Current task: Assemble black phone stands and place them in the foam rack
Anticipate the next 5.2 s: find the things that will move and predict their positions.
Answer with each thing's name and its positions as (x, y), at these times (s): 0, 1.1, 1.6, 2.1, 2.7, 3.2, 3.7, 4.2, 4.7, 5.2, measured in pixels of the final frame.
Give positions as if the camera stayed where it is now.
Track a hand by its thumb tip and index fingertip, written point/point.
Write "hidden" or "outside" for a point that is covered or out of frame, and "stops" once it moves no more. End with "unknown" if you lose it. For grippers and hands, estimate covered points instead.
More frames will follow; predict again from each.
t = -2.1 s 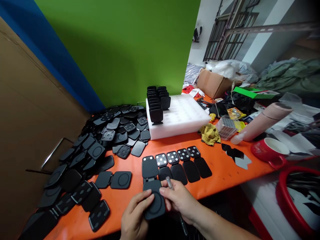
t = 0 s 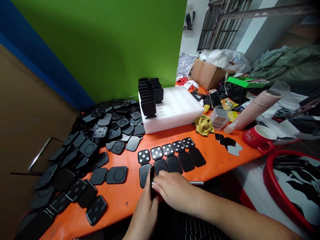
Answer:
slim metal craft knife: (193, 183) hidden (181, 206) (185, 214) (189, 216) (190, 175) (214, 162) (234, 151) (229, 152) (174, 178)
black folding phone stand: (152, 183) (162, 190) (150, 190) (155, 201) (154, 193) (169, 174) (209, 146) (204, 149) stops
black folding phone stand: (109, 175) (109, 175) (109, 175) (109, 175) (109, 175) (109, 175) (109, 175) (109, 175) (113, 175) (134, 182)
left hand: (156, 192)/(150, 172) (154, 216)/(160, 193) (153, 193)/(155, 186) (150, 210)/(160, 190) (158, 195)/(161, 182) (172, 175)/(172, 169) (211, 172)/(209, 154) (217, 176)/(213, 156) (109, 184)/(121, 164) (131, 186)/(137, 189)
right hand: (155, 184)/(157, 189) (162, 188)/(165, 198) (158, 177)/(158, 190) (160, 188)/(162, 196) (163, 189)/(163, 193) (183, 178)/(184, 181) (212, 142)/(214, 149) (232, 134)/(230, 144) (223, 141)/(220, 147) (166, 177)/(164, 191)

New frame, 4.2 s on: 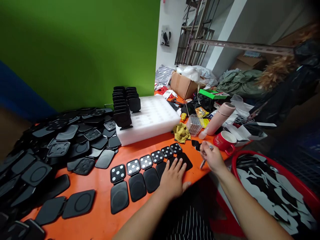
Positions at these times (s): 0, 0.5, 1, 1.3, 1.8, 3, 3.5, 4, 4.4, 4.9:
slim metal craft knife: (206, 159) (202, 160) (148, 198) (137, 203) (128, 201) (142, 194) (152, 194) (148, 225) (146, 219) (170, 205)
black folding phone stand: (66, 207) (71, 207) (97, 214) (111, 221) (122, 208) (121, 214) (129, 204) (108, 234) (112, 229) (125, 209)
left hand: (193, 185)/(189, 165) (64, 221)/(86, 188) (94, 219)/(102, 221) (98, 216)/(103, 200) (125, 215)/(122, 196) (131, 221)/(125, 199) (132, 222)/(130, 193) (117, 217)/(120, 209) (121, 222)/(122, 210) (131, 221)/(127, 194)
right hand: (203, 143)/(203, 152) (197, 149)/(195, 156) (139, 199)/(137, 217) (121, 219)/(130, 223) (131, 200)/(131, 204) (133, 197)/(131, 195) (136, 196)/(135, 201) (148, 230)/(139, 239) (147, 220)/(145, 232) (130, 214)/(133, 216)

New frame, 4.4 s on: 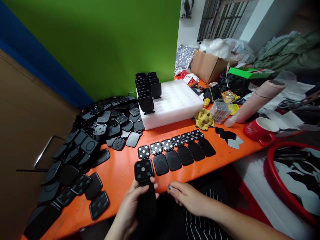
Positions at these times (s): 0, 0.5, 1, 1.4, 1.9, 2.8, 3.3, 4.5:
slim metal craft knife: (170, 188) (193, 180) (192, 177) hidden hidden (180, 208) (175, 212) (168, 199)
black folding phone stand: (146, 188) (155, 177) (153, 179) (153, 180) (155, 184) (148, 193) (141, 193) (119, 175)
left hand: (150, 185)/(150, 177) (158, 187)/(152, 167) (158, 186)/(152, 167) (160, 188)/(152, 168) (153, 202)/(157, 179) (151, 199)/(157, 183) (148, 191)/(151, 183) (126, 156)/(119, 149)
right hand: (171, 188)/(170, 197) (157, 181)/(160, 184) (155, 183)/(159, 186) (153, 183)/(156, 187) (157, 183)/(159, 189) (157, 184)/(160, 193) (160, 179)/(157, 194) (161, 173)/(156, 188)

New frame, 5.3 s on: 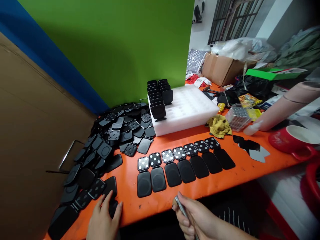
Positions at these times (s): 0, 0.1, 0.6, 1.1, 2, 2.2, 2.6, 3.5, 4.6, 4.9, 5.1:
slim metal craft knife: (184, 213) (185, 213) (190, 209) (173, 216) (188, 187) (203, 190) (205, 195) (189, 198) (187, 212) (186, 216) (187, 223)
black folding phone stand: (111, 197) (113, 197) (146, 192) (159, 194) (168, 190) (166, 191) (165, 191) (167, 194) (160, 196) (160, 195) (161, 198)
left hand: (120, 204)/(113, 193) (120, 205)/(114, 191) (143, 203)/(144, 186) (153, 180)/(164, 179) (171, 206)/(165, 179) (172, 207)/(166, 182) (170, 199)/(161, 175) (170, 207)/(165, 182) (166, 200)/(164, 184) (161, 201)/(163, 188) (160, 203)/(164, 189)
right hand: (179, 193)/(174, 209) (179, 192)/(173, 208) (179, 177)/(174, 183) (166, 220)/(161, 218) (167, 193)/(172, 190) (165, 189)/(169, 194) (163, 192)/(168, 193) (165, 200)/(170, 202) (167, 187)/(166, 202) (167, 192)/(168, 202) (166, 196)/(169, 206)

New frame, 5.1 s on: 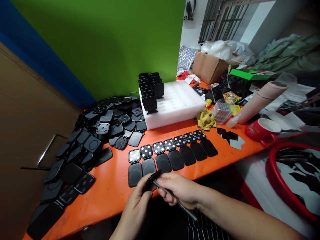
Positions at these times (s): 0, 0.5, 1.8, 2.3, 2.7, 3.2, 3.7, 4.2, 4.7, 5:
slim metal craft knife: (175, 200) (168, 199) (174, 207) (164, 202) (171, 200) (174, 195) (177, 197) (178, 195) (160, 171) (163, 171)
black folding phone stand: (152, 182) (144, 184) (146, 192) (115, 186) (121, 173) stops
black folding phone stand: (120, 143) (120, 143) (120, 143) (120, 143) (120, 143) (120, 142) (114, 143) (141, 194) (156, 175) (159, 176)
left hand: (151, 187)/(155, 175) (147, 180)/(150, 185) (148, 194)/(151, 183) (112, 170)/(105, 163) (121, 158)/(114, 152) (127, 144)/(115, 137) (108, 142)/(107, 143) (136, 178)/(143, 174) (161, 182)/(157, 167) (160, 186)/(157, 166)
right hand: (157, 180)/(159, 188) (153, 177)/(152, 190) (154, 179)/(155, 189) (152, 175)/(149, 188) (163, 178)/(159, 191) (167, 172)/(164, 186) (173, 178)/(169, 189) (171, 171)/(166, 181) (163, 172)/(159, 173) (161, 178)/(163, 178)

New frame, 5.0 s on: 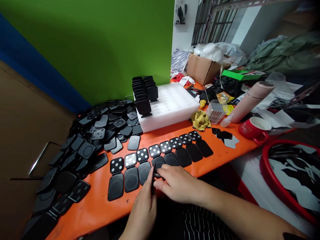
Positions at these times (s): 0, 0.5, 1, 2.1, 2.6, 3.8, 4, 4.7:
slim metal craft knife: (157, 175) (189, 179) (190, 181) hidden (184, 204) (193, 211) (213, 212) (207, 178)
black folding phone stand: (154, 180) (150, 177) (156, 179) (155, 183) (160, 197) (165, 195) (159, 187) (186, 175)
left hand: (156, 190)/(152, 170) (155, 187)/(150, 168) (164, 196)/(161, 178) (158, 184)/(159, 177) (156, 205)/(164, 185) (163, 194)/(163, 186) (157, 183)/(154, 177) (188, 173)/(185, 170)
right hand: (155, 182)/(158, 182) (151, 184)/(156, 188) (153, 187)/(158, 192) (161, 174)/(160, 185) (164, 182)/(167, 193) (179, 184)/(178, 197) (197, 183)/(194, 192) (205, 181)/(199, 175)

